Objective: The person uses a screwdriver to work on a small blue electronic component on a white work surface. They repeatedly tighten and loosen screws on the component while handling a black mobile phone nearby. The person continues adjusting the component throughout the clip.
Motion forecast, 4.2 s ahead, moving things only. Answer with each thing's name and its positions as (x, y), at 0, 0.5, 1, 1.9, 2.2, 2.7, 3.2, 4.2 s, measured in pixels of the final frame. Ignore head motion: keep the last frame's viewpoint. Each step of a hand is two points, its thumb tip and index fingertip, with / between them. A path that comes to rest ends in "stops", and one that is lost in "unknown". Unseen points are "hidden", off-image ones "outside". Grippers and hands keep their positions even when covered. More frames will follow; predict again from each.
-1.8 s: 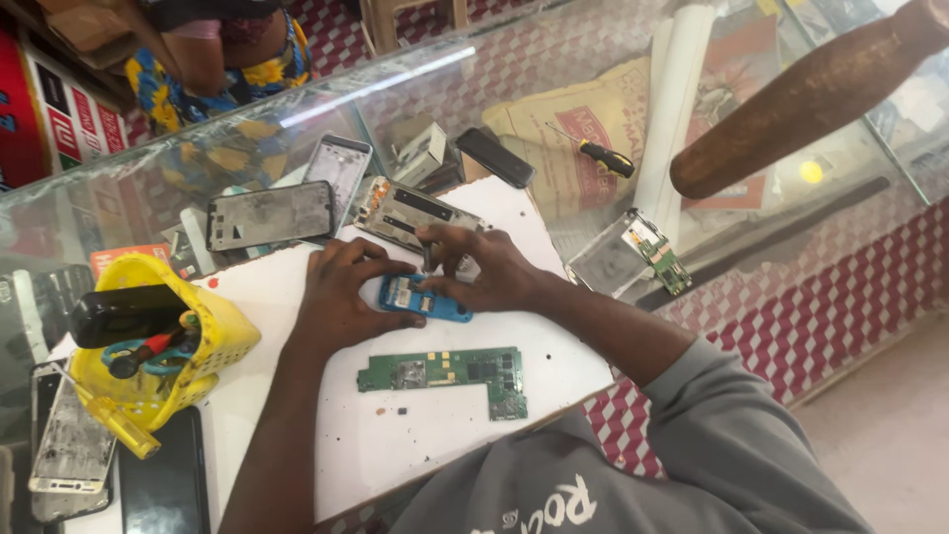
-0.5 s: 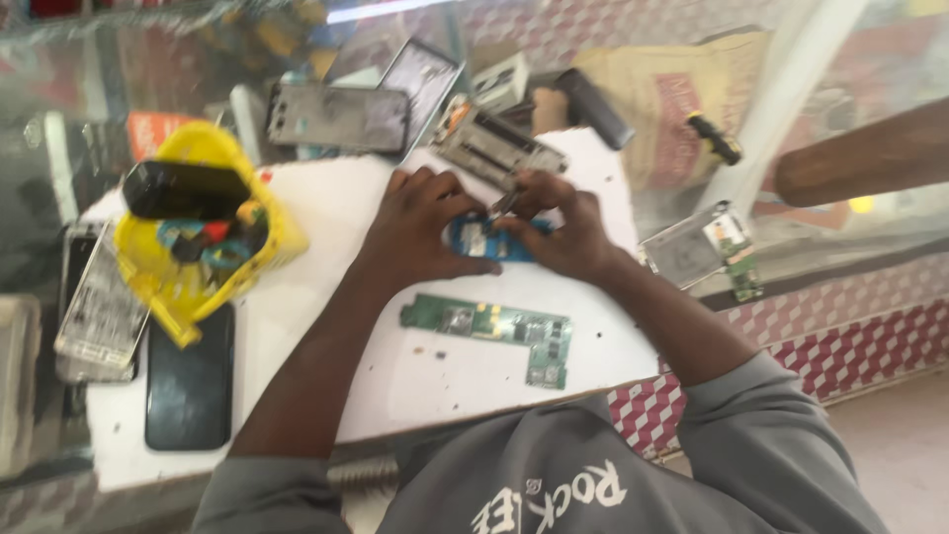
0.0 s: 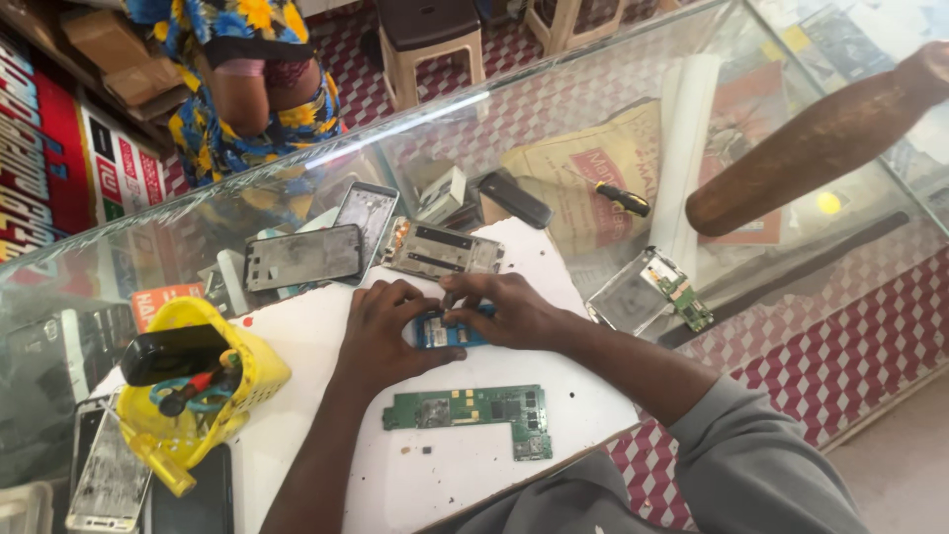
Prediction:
right hand: (454, 319)/(446, 279) (450, 330)/(437, 296) (455, 330)/(447, 295) (452, 327)/(440, 281) (452, 327)/(441, 283) (451, 327)/(439, 280) (450, 329)/(442, 292) (450, 326)/(439, 285)

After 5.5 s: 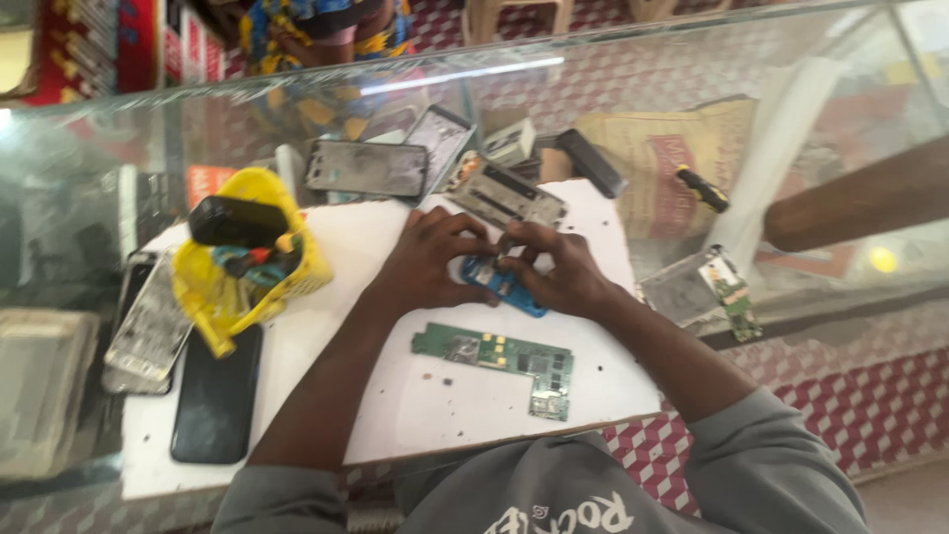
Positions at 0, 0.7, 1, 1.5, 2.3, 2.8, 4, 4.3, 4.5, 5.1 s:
slim precision screwdriver: (503, 248) (510, 242) (509, 239) (510, 236) (513, 235) (509, 239) (511, 220) stops
black smartphone: (216, 392) (216, 392) (216, 392) (216, 392) (216, 392) (216, 392) (216, 392) (157, 451) (195, 400) (219, 366)
left hand: (490, 309)/(492, 255) (491, 310)/(496, 256) (492, 312)/(495, 255) (491, 311)/(490, 252) (491, 311)/(492, 255) (491, 311)/(492, 253) (468, 309)/(466, 229) (260, 388)/(187, 368) (282, 388)/(174, 354) (268, 372)/(171, 322)
right hand: (507, 263)/(517, 225) (512, 258)/(519, 221) (511, 257)/(520, 218) (511, 250)/(528, 211) (512, 251)/(530, 210) (510, 254)/(523, 217) (503, 238)/(517, 187) (501, 241)/(514, 185) (502, 243)/(515, 182) (507, 252)/(522, 188)

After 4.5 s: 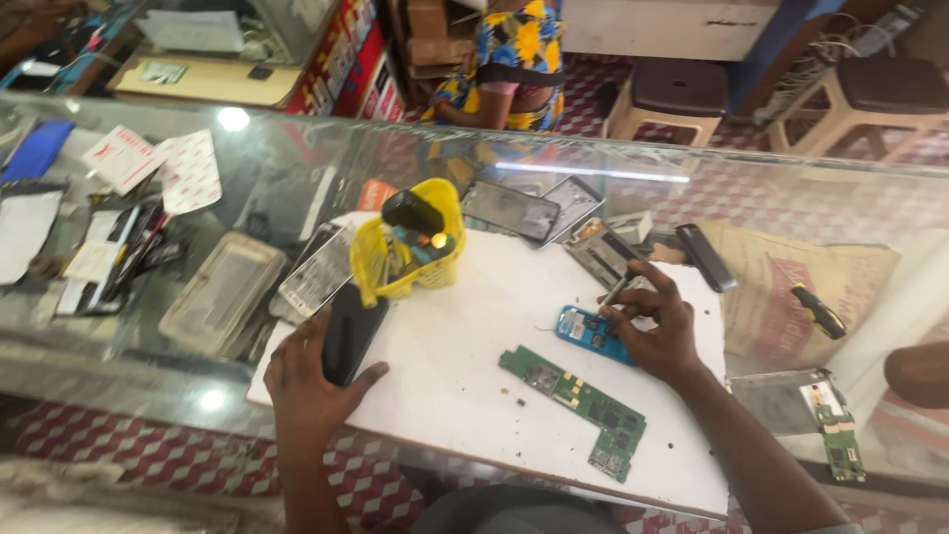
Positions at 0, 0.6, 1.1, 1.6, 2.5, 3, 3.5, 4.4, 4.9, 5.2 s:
slim precision screwdriver: (617, 289) (618, 292) (625, 284) (621, 287) (624, 291) (621, 292) (622, 300) (624, 310) stops
left hand: (384, 367)/(324, 308) (374, 353)/(325, 286) (384, 345)/(320, 283) (382, 347)/(323, 287) (381, 348)/(331, 295) (341, 295)/(330, 300) (398, 329)/(394, 350) (597, 381)/(599, 330) stops
right hand: (605, 308)/(633, 256) (607, 318)/(637, 264) (615, 308)/(642, 257) (612, 304)/(643, 254) (611, 311)/(641, 263) (609, 310)/(640, 261) (607, 314)/(634, 270) (615, 333)/(637, 277) stops

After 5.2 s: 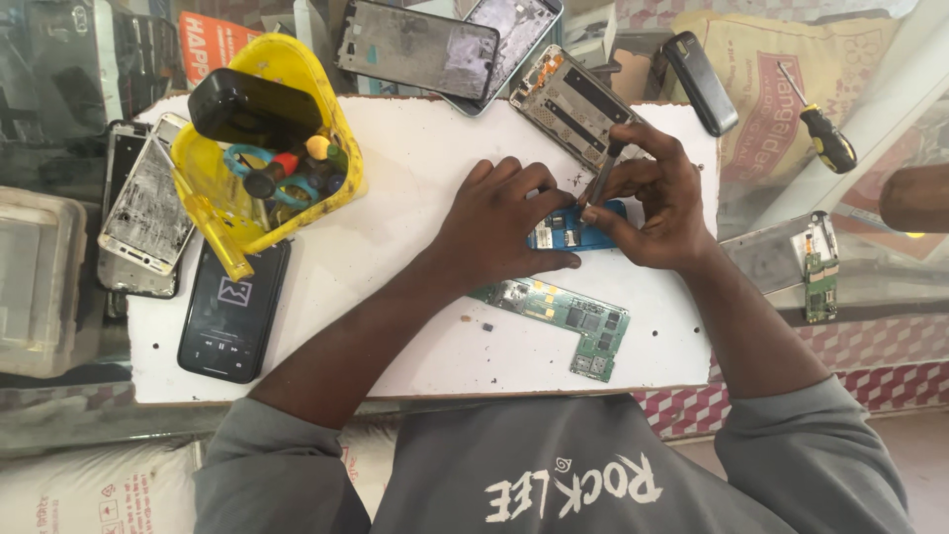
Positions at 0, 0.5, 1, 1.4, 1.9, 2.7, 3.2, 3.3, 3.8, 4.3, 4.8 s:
slim precision screwdriver: (599, 178) (621, 164) (624, 165) (626, 164) (615, 180) (635, 165) (620, 171) (615, 174) (606, 183) stops
right hand: (592, 206)/(626, 122) (604, 190)/(653, 120) (609, 190)/(654, 123) (612, 188)/(657, 122) (606, 195)/(640, 142) (609, 192)/(676, 134) (603, 197)/(654, 136) (600, 199)/(650, 137) (594, 208)/(634, 140) stops

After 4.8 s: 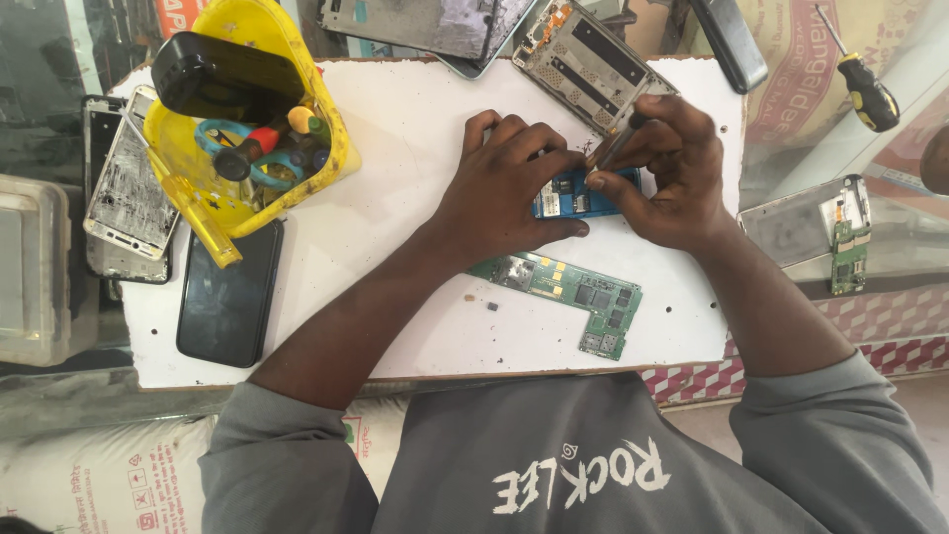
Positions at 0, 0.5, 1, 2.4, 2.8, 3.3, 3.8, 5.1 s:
slim precision screwdriver: (614, 145) (624, 136) (627, 131) (636, 126) (633, 132) (637, 130) (644, 133) (645, 129)
left hand: (581, 240)/(579, 166) (581, 241)/(580, 166) (579, 247)/(589, 148) (579, 246)/(590, 160) stops
right hand: (598, 176)/(651, 100) (601, 172)/(660, 93) (606, 164)/(663, 94) (614, 156)/(670, 86) (615, 160)/(663, 83) (622, 157)/(669, 80) (621, 157)/(673, 84) (613, 161)/(685, 96)

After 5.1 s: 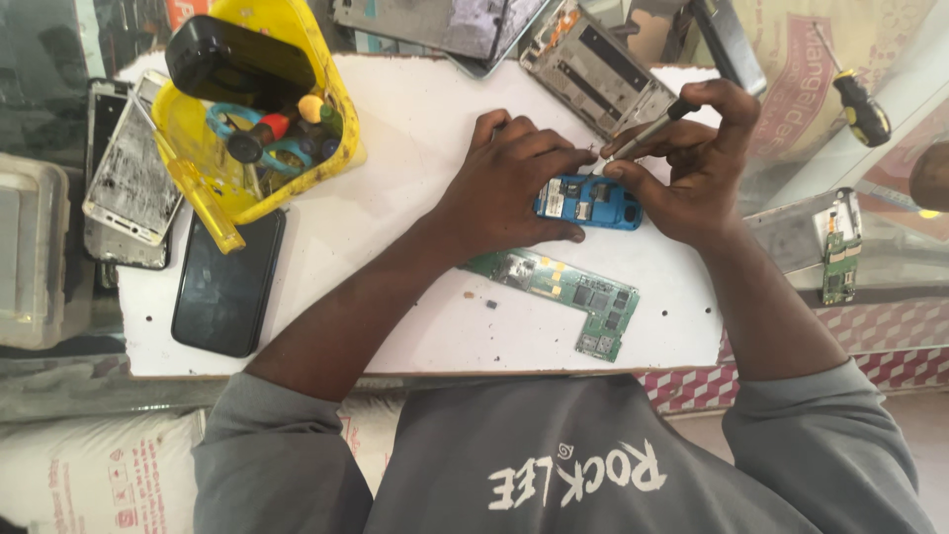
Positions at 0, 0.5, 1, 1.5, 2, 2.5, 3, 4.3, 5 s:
slim precision screwdriver: (645, 132) (615, 157) (620, 150) (615, 157) (632, 134) (641, 129) (635, 135) (642, 137) (630, 136)
right hand: (613, 163)/(685, 101) (599, 185)/(643, 108) (604, 179)/(644, 105) (606, 179)/(647, 103) (614, 164)/(663, 89) (619, 156)/(675, 88) (610, 162)/(663, 91) (620, 161)/(664, 97) (612, 163)/(662, 92)

